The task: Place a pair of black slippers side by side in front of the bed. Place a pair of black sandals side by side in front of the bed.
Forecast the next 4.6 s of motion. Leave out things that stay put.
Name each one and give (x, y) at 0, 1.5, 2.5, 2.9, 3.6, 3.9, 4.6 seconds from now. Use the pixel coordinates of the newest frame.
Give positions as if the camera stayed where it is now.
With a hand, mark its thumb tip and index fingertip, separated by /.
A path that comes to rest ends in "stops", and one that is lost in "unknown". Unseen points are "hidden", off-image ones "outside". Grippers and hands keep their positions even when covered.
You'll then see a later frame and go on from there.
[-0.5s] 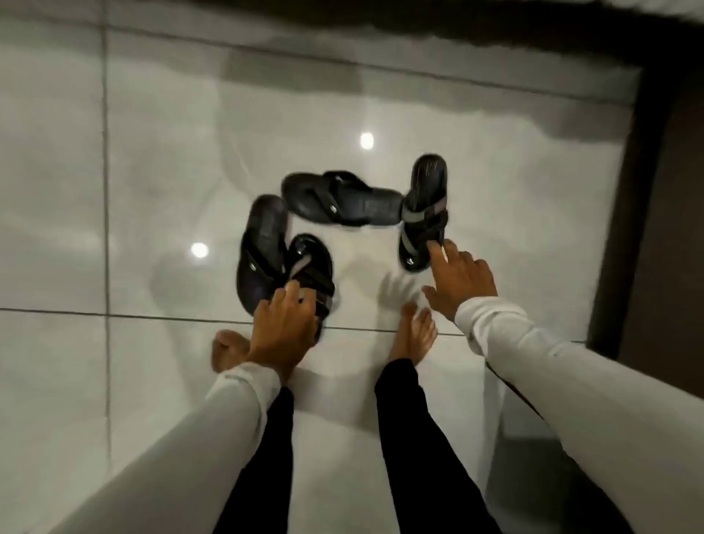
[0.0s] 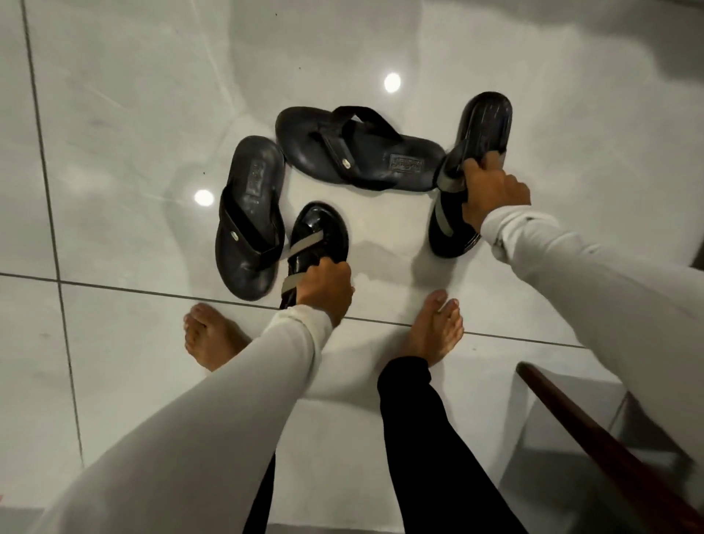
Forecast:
black sandal with grey straps: (315, 262) (54, 184) (86, 189) stops
black sandal with grey straps: (471, 174) (134, 184) (152, 194) stops
black flip-flop slipper: (251, 218) (251, 218) (253, 211) (247, 199) (299, 196) (303, 206) (437, 125)
black flip-flop slipper: (357, 150) (357, 150) (361, 149) (384, 175) (374, 209) (375, 211) (495, 155)
left hand: (349, 285)/(338, 275) outside/(20, 186) (251, 267)/(262, 243) (252, 235)/(251, 226) (322, 227)/(325, 225) (295, 244)/(306, 221) (464, 163)/(470, 140)
right hand: (471, 207)/(473, 173) (113, 197)/(110, 186) (330, 158)/(360, 129) (369, 197)/(364, 189) (378, 247)/(374, 231) (370, 251)/(366, 235) (506, 182)/(501, 162)

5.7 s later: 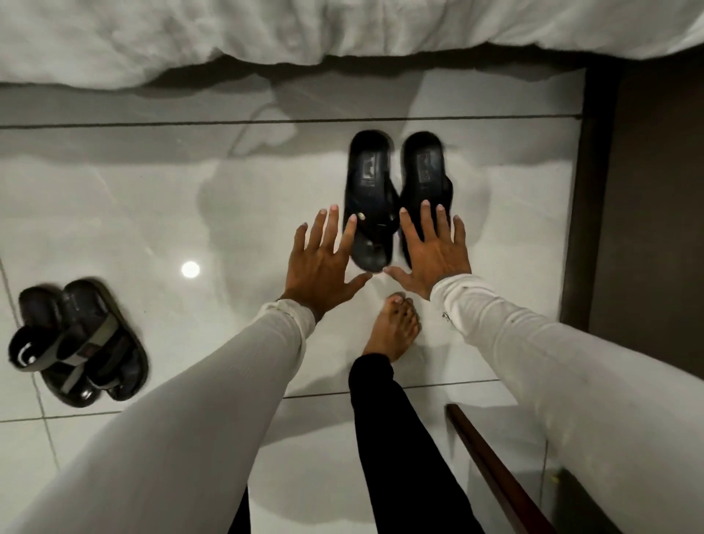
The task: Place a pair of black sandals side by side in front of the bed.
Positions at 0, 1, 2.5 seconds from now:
black sandal with grey straps: (53, 347) (56, 345) (41, 217)
black sandal with grey straps: (107, 339) (104, 337) (101, 213)
left hand: (372, 272)/(348, 217) (25, 396)/(0, 360) outside
right hand: (387, 268)/(409, 210) (72, 386)/(56, 348) (57, 239)/(56, 203)

